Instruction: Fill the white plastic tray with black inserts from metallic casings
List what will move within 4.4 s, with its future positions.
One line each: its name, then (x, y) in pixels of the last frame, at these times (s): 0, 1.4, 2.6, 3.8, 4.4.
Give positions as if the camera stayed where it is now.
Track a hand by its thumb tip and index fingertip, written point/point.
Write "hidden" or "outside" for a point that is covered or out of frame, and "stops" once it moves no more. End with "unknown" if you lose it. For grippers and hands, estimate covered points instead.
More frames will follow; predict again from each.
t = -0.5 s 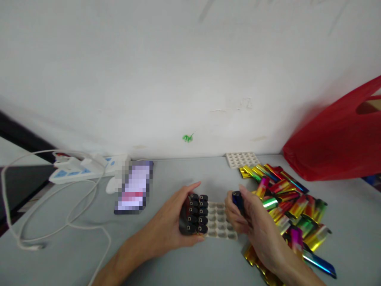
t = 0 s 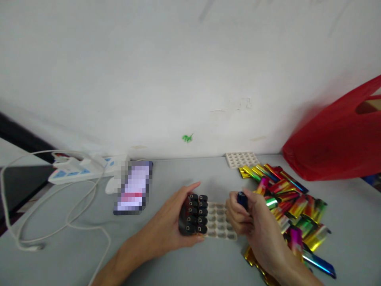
blue metallic lighter: (243, 201) hidden (216, 200) (215, 204) (215, 204)
pink and gold metallic lighter: (262, 187) (262, 187) (262, 187) (256, 185) (238, 194)

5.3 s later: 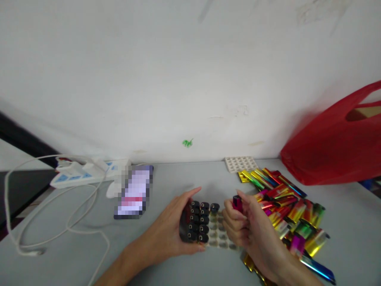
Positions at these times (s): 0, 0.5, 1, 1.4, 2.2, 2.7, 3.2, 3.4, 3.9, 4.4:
pink and gold metallic lighter: (238, 206) (238, 206) (237, 205) (231, 207) (217, 213) stops
green and gold metallic lighter: (257, 183) (257, 183) (257, 183) (257, 183) (257, 183) (257, 183) (253, 184) (252, 184) (251, 185) (248, 185)
right hand: (232, 192)/(242, 220) (232, 192)/(242, 221) (231, 191)/(238, 220) (227, 194)/(220, 202) (215, 213)/(208, 211) (216, 218)/(207, 214) (238, 191)/(236, 179) (245, 190)/(245, 177) (252, 188)/(256, 182) (250, 188)/(254, 184)

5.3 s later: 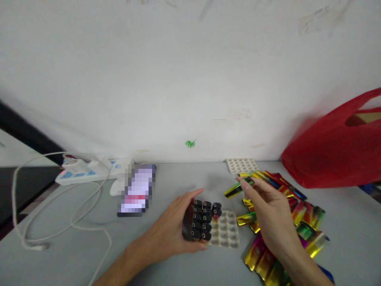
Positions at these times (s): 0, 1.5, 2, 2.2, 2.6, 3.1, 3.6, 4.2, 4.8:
green and gold metallic lighter: (238, 188) (239, 202) (247, 203) (246, 202) (244, 203) (238, 202) (222, 213) (219, 218) (217, 223)
right hand: (240, 182)/(237, 182) (240, 183)/(228, 203) (239, 190)/(249, 217) (241, 188)/(249, 215) (238, 190)/(247, 216) (235, 186)/(233, 207) (215, 211)/(219, 217) (216, 219)/(216, 218) (238, 190)/(236, 186)

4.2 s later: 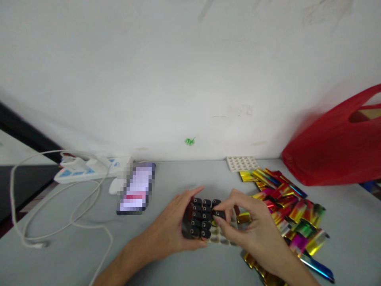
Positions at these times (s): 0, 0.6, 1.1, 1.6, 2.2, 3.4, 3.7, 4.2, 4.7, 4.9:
silver and gold metallic lighter: hidden hidden hidden (255, 184) (242, 186) (243, 199) stops
left hand: (205, 247)/(203, 190) (204, 246)/(203, 190) (204, 246)/(203, 190) (205, 250)/(207, 201) (206, 251)/(205, 197) stops
right hand: (215, 217)/(215, 216) (238, 188)/(236, 185) (252, 186)/(254, 177) (258, 185)/(254, 180) (240, 180)/(247, 184) (240, 185)/(246, 219) (238, 186)/(247, 219) (239, 184)/(248, 214) (239, 186)/(249, 215) (238, 189)/(247, 215)

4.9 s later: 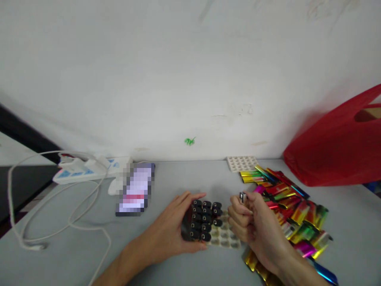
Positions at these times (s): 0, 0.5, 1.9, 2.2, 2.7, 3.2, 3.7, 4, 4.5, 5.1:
silver and gold metallic lighter: (243, 199) (240, 201) (219, 229) (220, 234) (217, 229) stops
magenta and gold metallic lighter: (258, 191) (258, 191) (258, 191) (258, 191) (258, 191) (256, 192) (246, 190) (242, 192) (251, 196) (254, 194)
right hand: (239, 190)/(249, 217) (241, 183)/(230, 204) (210, 236)/(211, 227) (212, 239)/(226, 241) (221, 208)/(218, 205) (251, 187)/(260, 186) (243, 189)/(240, 183) (233, 189)/(234, 191) (250, 180)/(257, 213) (251, 184)/(260, 210)

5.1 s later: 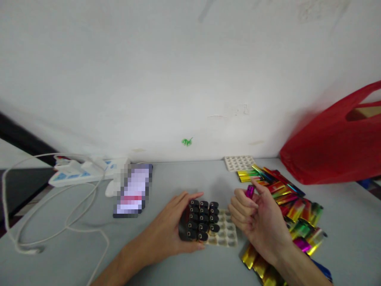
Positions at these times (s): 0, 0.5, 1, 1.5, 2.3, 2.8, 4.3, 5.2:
magenta and gold metallic lighter: (250, 193) (250, 194) (236, 205) (216, 237) (215, 233) (215, 238) stops
green and gold metallic lighter: hidden hidden hidden (250, 202) (250, 202) hidden (231, 194) (239, 198)
right hand: (247, 183)/(256, 209) (246, 186)/(257, 209) (234, 194)/(226, 200) (208, 248)/(206, 238) (216, 239)/(210, 227) (246, 225)/(236, 216) (234, 196)/(220, 187) (238, 182)/(232, 200)

